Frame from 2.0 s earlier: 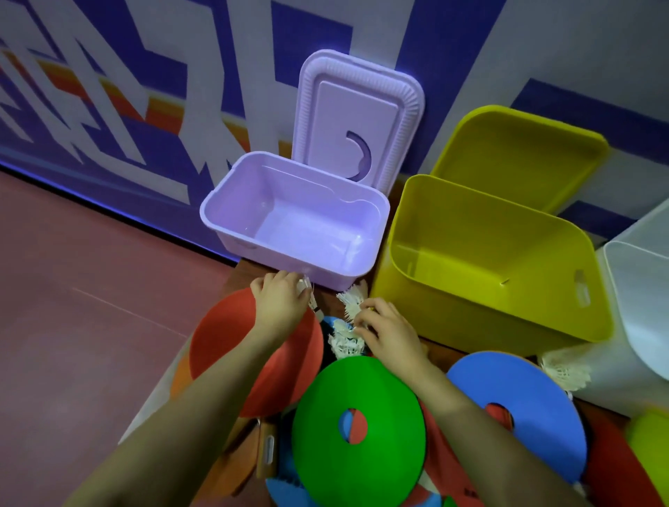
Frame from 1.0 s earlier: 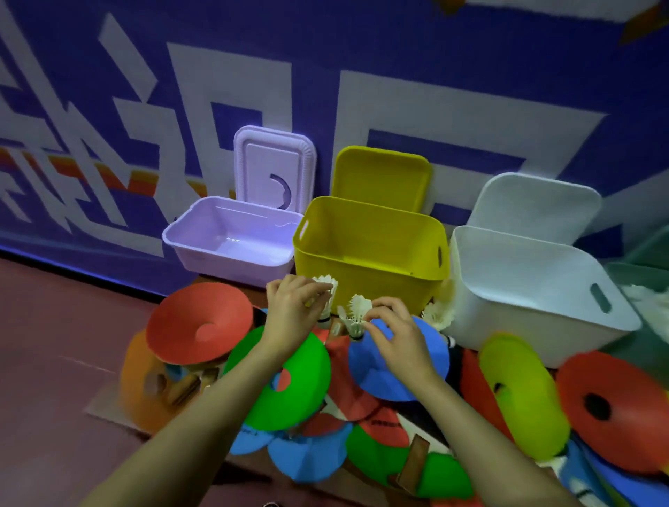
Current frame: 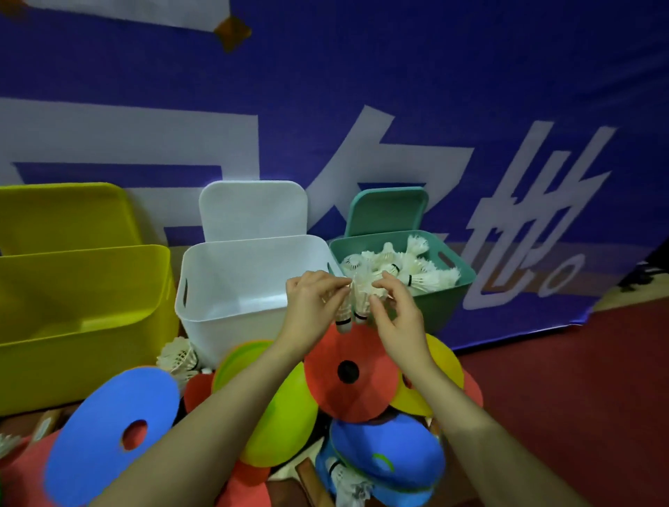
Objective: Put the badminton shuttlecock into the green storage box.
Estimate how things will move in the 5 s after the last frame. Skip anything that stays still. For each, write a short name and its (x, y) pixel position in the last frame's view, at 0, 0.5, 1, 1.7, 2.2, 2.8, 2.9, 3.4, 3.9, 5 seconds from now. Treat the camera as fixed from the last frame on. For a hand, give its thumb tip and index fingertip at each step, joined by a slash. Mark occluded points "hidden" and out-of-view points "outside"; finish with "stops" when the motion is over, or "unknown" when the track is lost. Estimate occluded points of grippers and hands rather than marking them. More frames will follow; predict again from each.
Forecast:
white shuttlecock: (344, 307) (374, 268) (389, 273) (378, 282) (378, 282) hidden hidden hidden hidden hidden
white shuttlecock: (364, 296) (423, 240) (432, 248) hidden hidden hidden hidden hidden hidden hidden
white shuttlecock: outside outside outside outside outside outside outside outside outside (18, 432)
left hand: (347, 287)/(350, 283) (390, 229)/(392, 224) (418, 236)/(418, 230) (420, 257)/(409, 247) (390, 260)/(381, 256) (306, 309)/(302, 302) (290, 322)/(285, 312) (170, 428)/(164, 413) outside outside
right hand: (372, 297)/(370, 286) (427, 234)/(424, 226) (431, 249)/(425, 244) (427, 253)/(419, 243) (415, 259)/(406, 248) (346, 307)/(337, 294) (333, 316)/(324, 303) (234, 385)/(223, 369) (26, 426)/(24, 407) outside

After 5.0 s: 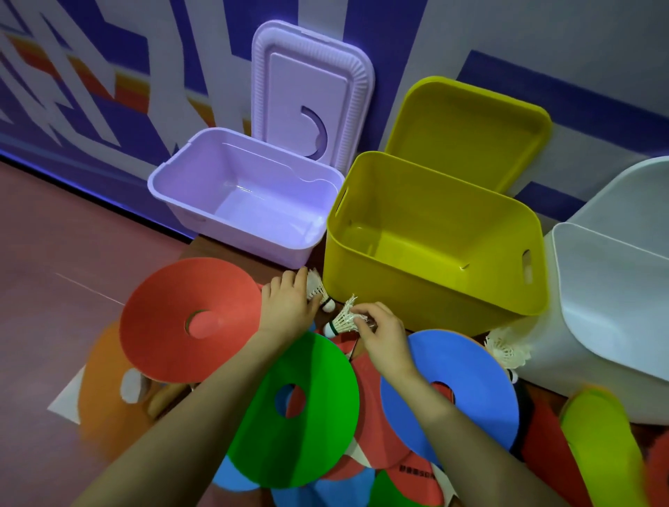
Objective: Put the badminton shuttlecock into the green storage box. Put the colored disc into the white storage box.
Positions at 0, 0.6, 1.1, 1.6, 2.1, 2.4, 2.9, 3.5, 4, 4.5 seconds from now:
white shuttlecock: (318, 291) (332, 305) (352, 317) (657, 476) outside outside outside outside stops
white shuttlecock: (343, 320) (350, 329) (385, 339) outside outside outside outside outside hidden hidden
left hand: (317, 298)/(301, 273) (320, 299)/(319, 290) (347, 323)/(344, 311) (658, 495)/(623, 457) outside outside outside outside outside outside
right hand: (356, 318)/(349, 311) (361, 327)/(358, 323) (402, 344)/(395, 338) outside outside outside outside outside outside outside

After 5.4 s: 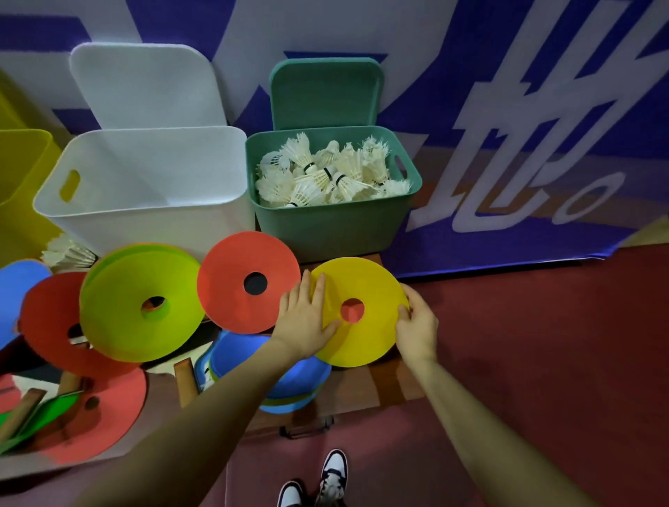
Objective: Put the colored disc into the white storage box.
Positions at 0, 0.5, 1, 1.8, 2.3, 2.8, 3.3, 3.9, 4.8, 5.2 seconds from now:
yellow disc: (354, 310) (339, 293) (258, 288) (281, 314) (279, 349) (280, 365) (300, 384) (226, 334) (115, 142) (142, 169)
red disc: (249, 282) (249, 282) (249, 282) (269, 254) hidden hidden hidden (233, 237) (127, 87) (163, 138)
blue-topped disc stack: (277, 374) (277, 374) (277, 374) (277, 374) (274, 405) (277, 424) (292, 459) (178, 466) (74, 130) (103, 154)
left hand: (340, 315)/(321, 270) (312, 290)/(290, 245) (212, 306)/(205, 259) (244, 309)/(223, 263) (239, 362)/(213, 332) (240, 376)/(216, 342) (252, 395)/(231, 360) (180, 350)/(146, 301) (83, 167)/(57, 126) (117, 178)/(120, 155)
right hand: (400, 308)/(396, 285) (388, 278)/(387, 257) (298, 275)/(294, 270) (329, 300)/(325, 278) (319, 358)/(324, 332) (318, 373)/(327, 335) (345, 392)/(352, 351) (300, 333)/(313, 290) (191, 147)/(191, 114) (196, 176)/(199, 157)

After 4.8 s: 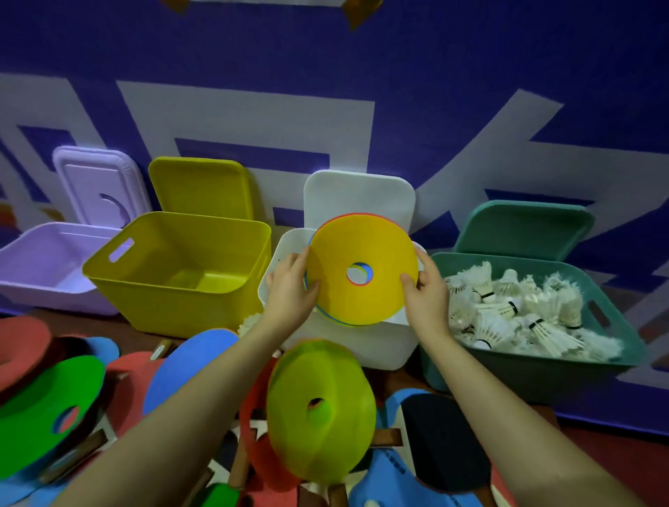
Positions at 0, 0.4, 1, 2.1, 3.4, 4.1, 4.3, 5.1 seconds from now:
yellow disc: (361, 270) (343, 276) (335, 299) (335, 299) (335, 299) (335, 299) (335, 299) hidden
red disc: (363, 215) (353, 244) hidden hidden hidden hidden hidden hidden
blue-topped disc stack: (364, 275) (339, 273) (299, 296) (299, 296) hidden hidden hidden hidden
lime yellow disc stack: (320, 408) (320, 408) (320, 408) (316, 414) (287, 431) (330, 285) (345, 249) (336, 298)
left hand: (316, 278)/(307, 242) (315, 276)/(320, 255) (323, 275)/(323, 255) (261, 380)/(252, 370) (233, 424)/(232, 390) (280, 272)/(275, 238) (303, 231)/(299, 201) (322, 268)/(321, 248)
right hand: (407, 274)/(414, 246) (380, 286)/(385, 268) (374, 284)/(375, 271) (352, 389)/(357, 373) (318, 402)/(318, 368) (369, 258)/(370, 223) (382, 226)/(382, 195) (372, 278)/(371, 265)

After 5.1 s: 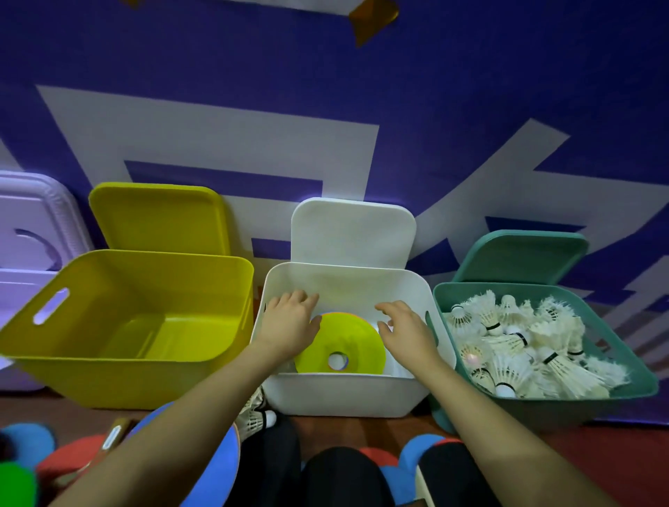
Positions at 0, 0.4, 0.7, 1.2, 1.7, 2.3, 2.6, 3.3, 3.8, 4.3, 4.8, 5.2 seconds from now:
blue disc: (209, 460) (209, 460) (209, 460) (170, 480) (180, 479) outside outside outside outside outside outside outside
green disc: (16, 486) (16, 486) (16, 486) (16, 486) (16, 486) (16, 486) (16, 486) (16, 486) (16, 486) (16, 486) (16, 486) outside
left hand: (322, 312)/(317, 287) (294, 370)/(288, 340) (227, 454)/(220, 421) (131, 497)/(118, 450) (141, 479)/(131, 420) outside outside outside outside outside outside outside
right hand: (380, 320)/(375, 304) (374, 362)/(363, 344) (332, 416)/(322, 390) (217, 471)/(239, 422) (227, 477)/(227, 438) outside outside outside outside outside outside outside

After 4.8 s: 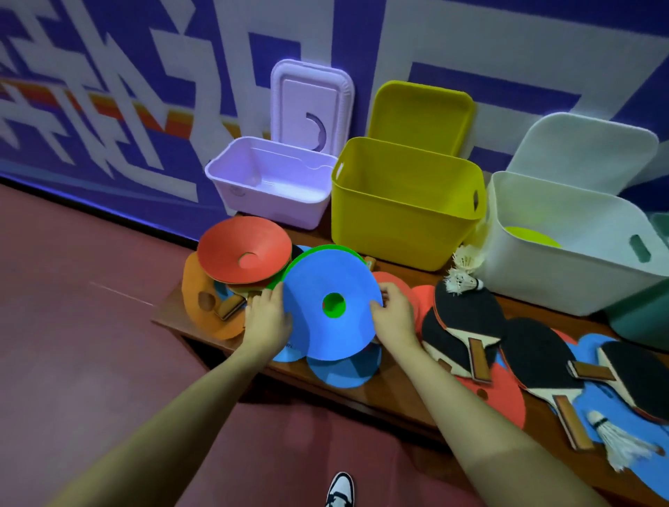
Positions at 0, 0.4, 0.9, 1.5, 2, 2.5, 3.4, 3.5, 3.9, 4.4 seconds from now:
blue disc: (331, 304) (328, 308) (351, 314) (466, 251) (571, 196) (544, 249) (541, 242) stops
green disc: (319, 252) (295, 266) (326, 263) (451, 185) (565, 135) (545, 203) (523, 217) stops
left hand: (288, 311)/(278, 280) (296, 330)/(269, 295) (316, 312)/(296, 276) (425, 233)/(419, 197) (533, 174)/(535, 143) (530, 217)/(527, 201) (458, 196)/(460, 178) (425, 204)/(426, 192) (301, 227)/(301, 223) (216, 250)/(199, 226)
right hand: (375, 304)/(368, 294) (367, 300)/(364, 293) (392, 308)/(399, 287) (525, 254)/(541, 229) (636, 192)/(644, 172) (595, 243)/(593, 231) (503, 207)/(499, 198) (475, 208)/(472, 197) (340, 230)/(342, 225) (280, 258)/(286, 244)

